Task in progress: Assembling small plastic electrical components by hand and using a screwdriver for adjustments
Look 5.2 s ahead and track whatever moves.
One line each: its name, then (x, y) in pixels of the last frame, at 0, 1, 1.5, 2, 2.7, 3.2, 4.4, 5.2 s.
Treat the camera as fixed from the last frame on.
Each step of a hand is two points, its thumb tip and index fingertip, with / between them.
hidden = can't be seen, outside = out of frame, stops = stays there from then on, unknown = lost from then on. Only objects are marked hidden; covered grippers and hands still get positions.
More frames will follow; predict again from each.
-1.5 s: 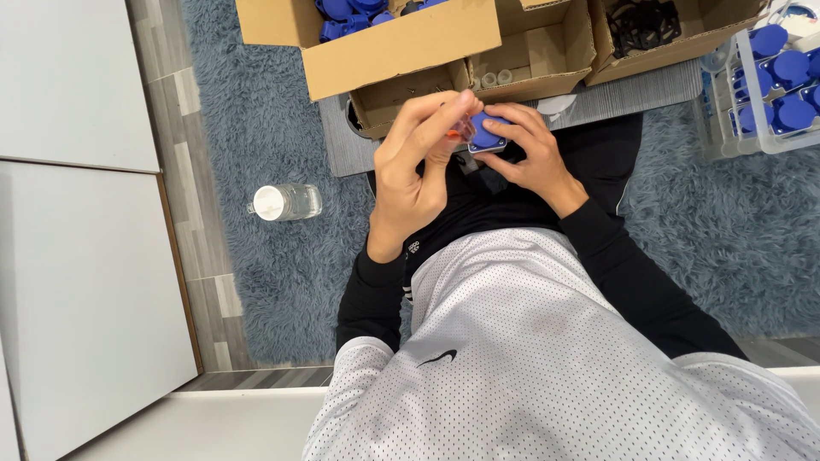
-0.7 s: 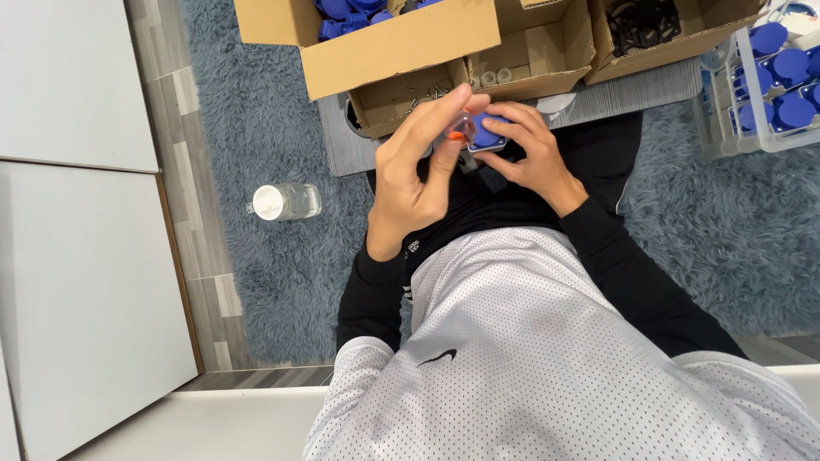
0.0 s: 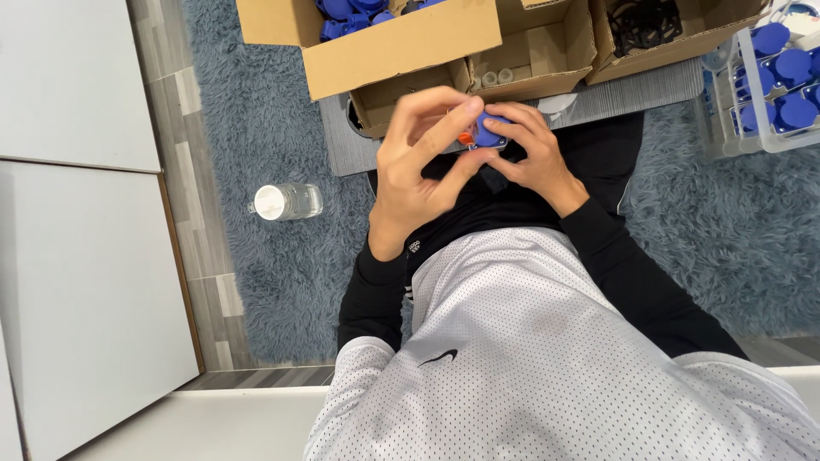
orange-handled screwdriver: (465, 133) (473, 130) (474, 131) (478, 136) (336, 117) (355, 101) (348, 150) (382, 161)
small metal screw: hidden hidden hidden hidden hidden hidden (449, 102) (500, 142)
left hand: (489, 145)/(477, 99) (486, 141)/(485, 98) (484, 148)/(483, 104) (488, 153)/(478, 101) (347, 108)/(253, 113) (360, 94)/(312, 81) (341, 153)/(239, 181) (380, 157)/(268, 162)
right hand: (476, 148)/(482, 120) (477, 149)/(483, 120) (477, 151)/(485, 121) (477, 151)/(485, 126) (476, 152)/(482, 122) (474, 153)/(482, 123) (484, 150)/(502, 120) (507, 143)/(506, 131)

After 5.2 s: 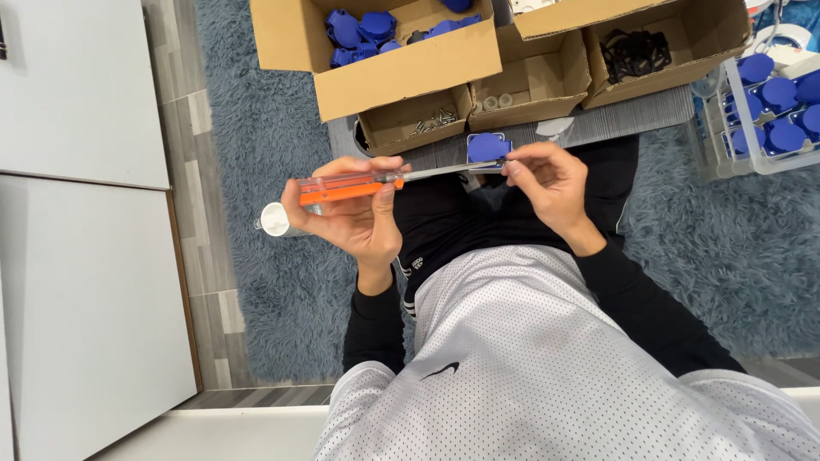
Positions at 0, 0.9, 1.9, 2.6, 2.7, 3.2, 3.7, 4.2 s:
orange-handled screwdriver: (391, 179) (389, 178) (371, 175) (363, 172) (368, 170) (408, 151) (429, 142) (436, 122)
small metal screw: (501, 163) (502, 161) (488, 149) (470, 143) (470, 151) (469, 160) (475, 159) (478, 159)
left hand: (388, 176)/(285, 180) (387, 174)/(283, 178) (366, 170)/(257, 183) (353, 169)/(249, 180) (361, 165)/(261, 167) (417, 154)/(355, 118) (451, 158)/(396, 101) (417, 121)/(425, 90)
right hand: (507, 164)/(507, 153) (511, 163)/(512, 152) (493, 162)/(505, 130) (478, 173)/(483, 134) (482, 173)/(483, 134) stops

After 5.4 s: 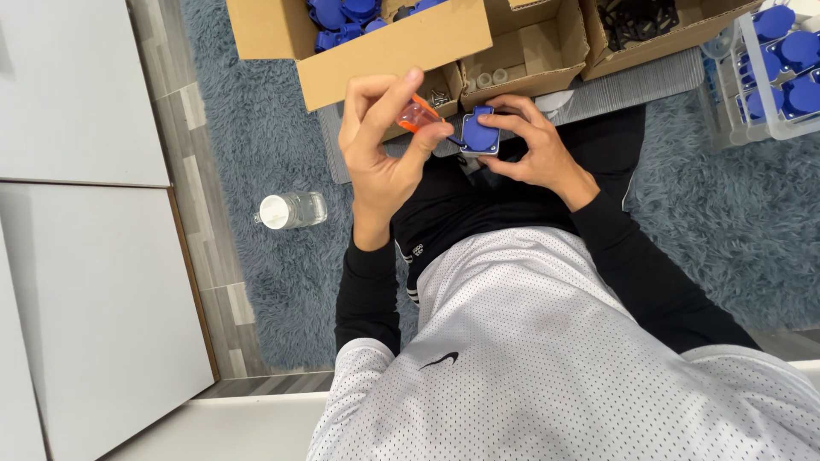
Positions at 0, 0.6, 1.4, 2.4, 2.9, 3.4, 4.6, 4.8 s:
left hand: (445, 120)/(414, 75) (443, 126)/(417, 77) (441, 125)/(416, 84) (428, 122)/(410, 77) (443, 126)/(413, 84) (407, 127)/(415, 84) (441, 135)/(424, 89) (431, 122)/(420, 86)

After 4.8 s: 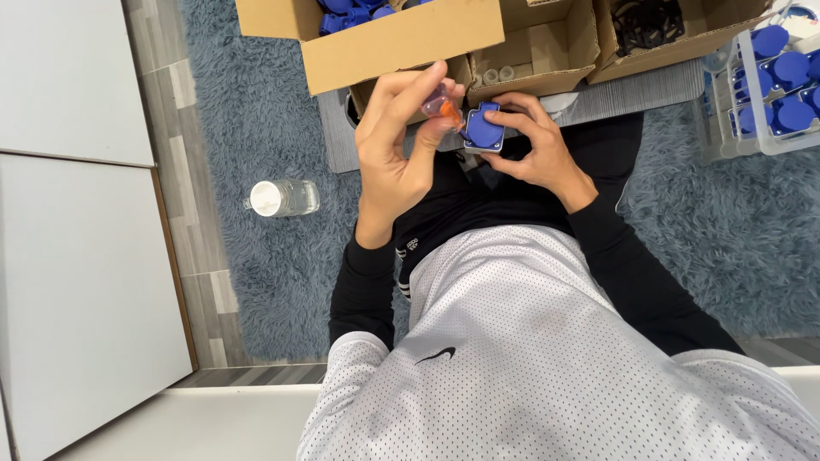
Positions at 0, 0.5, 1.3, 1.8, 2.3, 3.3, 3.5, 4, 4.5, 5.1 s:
left hand: (448, 110)/(443, 71) (457, 115)/(445, 77) (450, 118)/(447, 74) (443, 120)/(445, 73) (435, 118)/(447, 75) (444, 119)/(431, 66) (444, 122)/(436, 70) (447, 119)/(440, 69) (450, 118)/(436, 65) (460, 123)/(431, 58)

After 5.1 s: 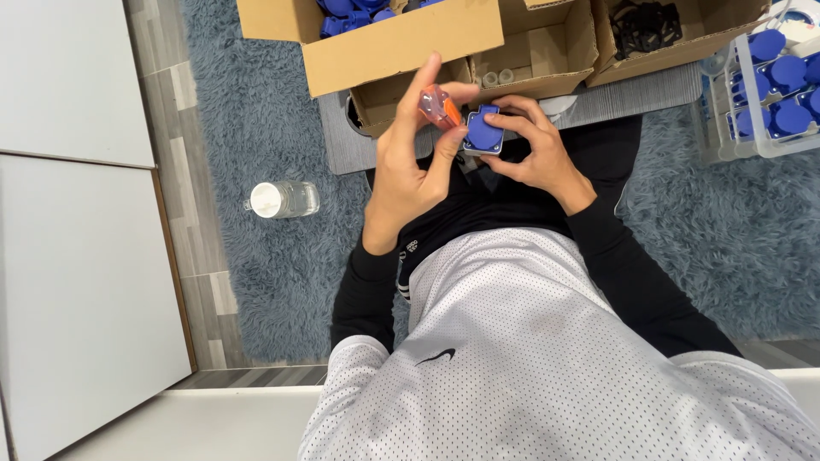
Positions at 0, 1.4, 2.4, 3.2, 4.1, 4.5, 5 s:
white socket with blue cap: (484, 131) (487, 133) (533, 143) (517, 153) (507, 153) (514, 148) (508, 166)
orange-handled screwdriver: (443, 111) (459, 149) (454, 135) (445, 128) stops
left hand: (461, 125)/(432, 61) (470, 155)/(480, 126) (458, 141)/(461, 122) (495, 172)/(491, 127) (490, 181)/(481, 130) (508, 187)/(487, 137) (492, 187)/(484, 128)
right hand: (482, 158)/(487, 117) (483, 157)/(486, 117) (527, 164)/(540, 122) (508, 176)/(521, 136) (505, 193)/(522, 110) (503, 190)/(523, 105) (506, 193)/(502, 141)

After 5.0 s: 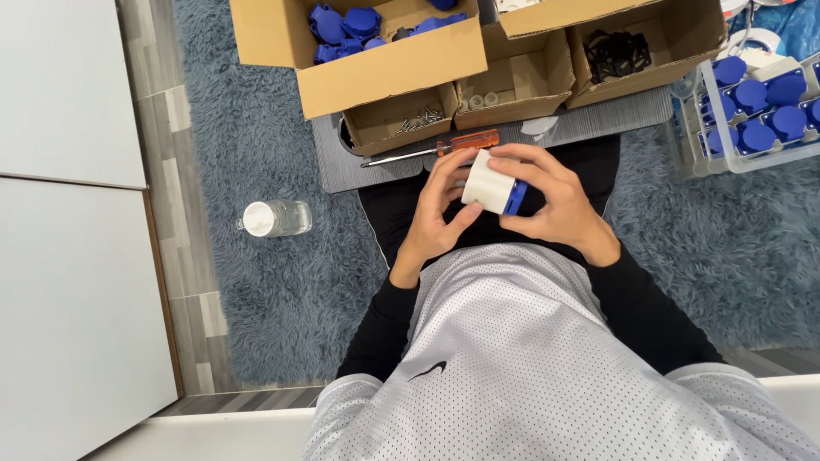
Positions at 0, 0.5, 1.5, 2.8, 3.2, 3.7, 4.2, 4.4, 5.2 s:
white socket with blue cap: (495, 186) (486, 185) (478, 191) (488, 189) (482, 186) (478, 191) (482, 192) (485, 192) (491, 191)
left hand: (480, 206)/(471, 151) (475, 207)/(461, 148) (461, 201)/(457, 155) (473, 210)/(466, 164) (483, 225)/(465, 167) (460, 207)/(446, 158) (494, 225)/(468, 165) (493, 226)/(466, 158) (495, 226)/(467, 153)
right hand: (494, 211)/(488, 163) (496, 205)/(494, 151) (495, 214)/(492, 163) (499, 213)/(503, 165) (496, 210)/(502, 149) (501, 224)/(499, 179) (504, 206)/(497, 157) (504, 214)/(501, 165) (500, 212)/(500, 153)

